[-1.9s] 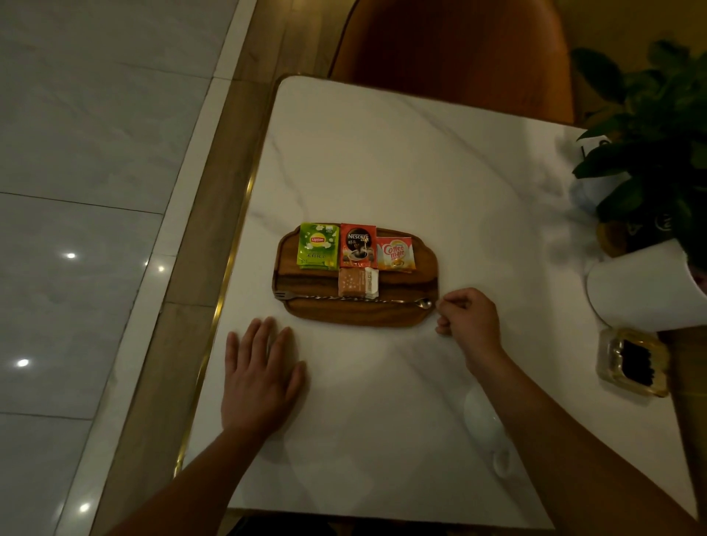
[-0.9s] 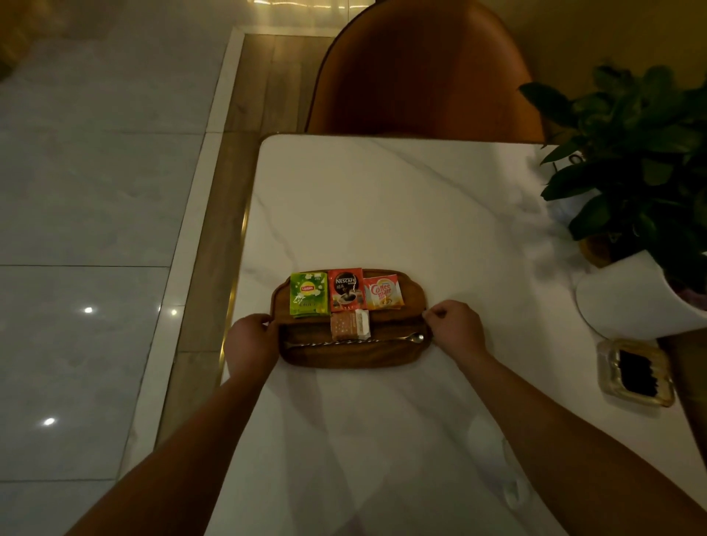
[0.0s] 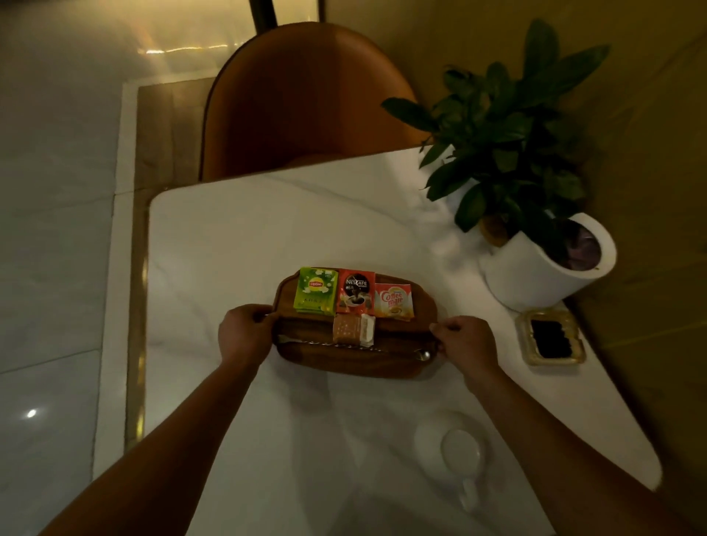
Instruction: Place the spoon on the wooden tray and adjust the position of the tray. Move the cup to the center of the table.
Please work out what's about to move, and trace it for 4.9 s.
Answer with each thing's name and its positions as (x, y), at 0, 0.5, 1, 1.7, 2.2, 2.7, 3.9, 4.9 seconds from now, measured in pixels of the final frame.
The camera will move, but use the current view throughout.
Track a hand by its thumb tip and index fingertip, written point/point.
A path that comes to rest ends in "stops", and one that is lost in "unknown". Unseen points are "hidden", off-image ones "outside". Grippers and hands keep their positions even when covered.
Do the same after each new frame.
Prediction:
wooden tray with sachets: (355, 325) (404, 310) (420, 301) (429, 301) (436, 291) (440, 281) (436, 273) (428, 282)
long metal spoon: (355, 348) (402, 329) (408, 316) (415, 315) (419, 297) (420, 283) (416, 275) (407, 282)
left hand: (278, 311)/(278, 310) (346, 274)/(337, 270) (375, 251)/(370, 245) (376, 251)/(363, 243) (389, 284)/(401, 277) (398, 277)/(408, 253) (399, 276)/(406, 255) (270, 442)/(255, 406)
right hand: (433, 324)/(435, 330) (474, 336)/(475, 343) (475, 346)/(475, 352) (478, 349)/(493, 344) (477, 337)/(483, 331) (473, 336)/(481, 327) (465, 329)/(476, 324) (417, 474)/(443, 411)

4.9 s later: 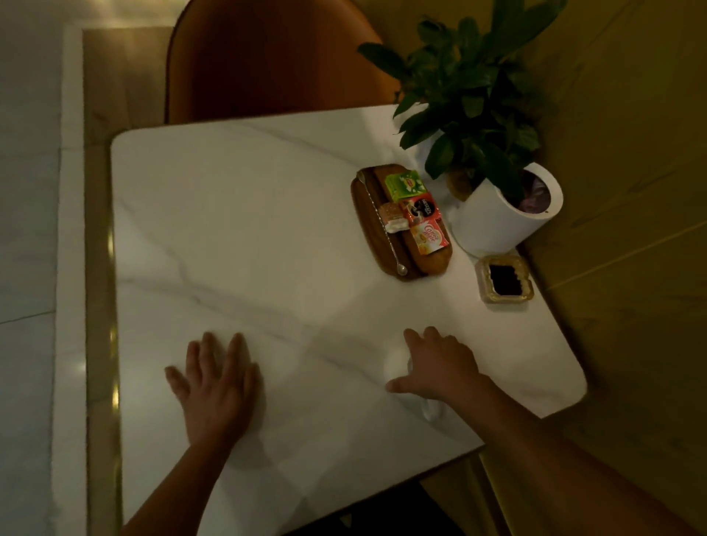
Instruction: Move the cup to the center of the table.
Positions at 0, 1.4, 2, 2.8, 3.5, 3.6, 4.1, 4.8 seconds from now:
white ceramic cup: (422, 376) (323, 319) (331, 318) (332, 318) (339, 318) (357, 313) (436, 295) (428, 296)
left hand: (250, 367)/(234, 338) (253, 365)/(232, 334) (253, 365)/(232, 335) (253, 368)/(233, 335) (277, 348)/(266, 314) stops
right hand: (387, 386)/(411, 337) (339, 351)/(344, 305) (365, 334)/(369, 328) (329, 352)/(330, 368) (351, 350)/(359, 362) (363, 349)/(372, 359) (417, 321)/(417, 332) (399, 333)/(406, 333)

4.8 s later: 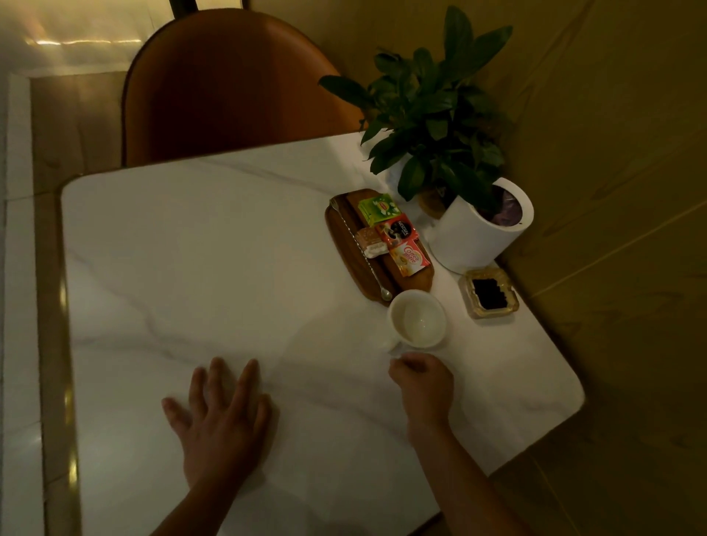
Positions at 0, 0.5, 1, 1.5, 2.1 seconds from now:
white ceramic cup: (416, 320) (417, 318) (419, 318) (425, 314) (428, 312)
right hand: (391, 363)/(399, 363) (395, 350)/(408, 346) (382, 337)/(378, 342) (386, 325)/(380, 331) (388, 323)/(382, 329)

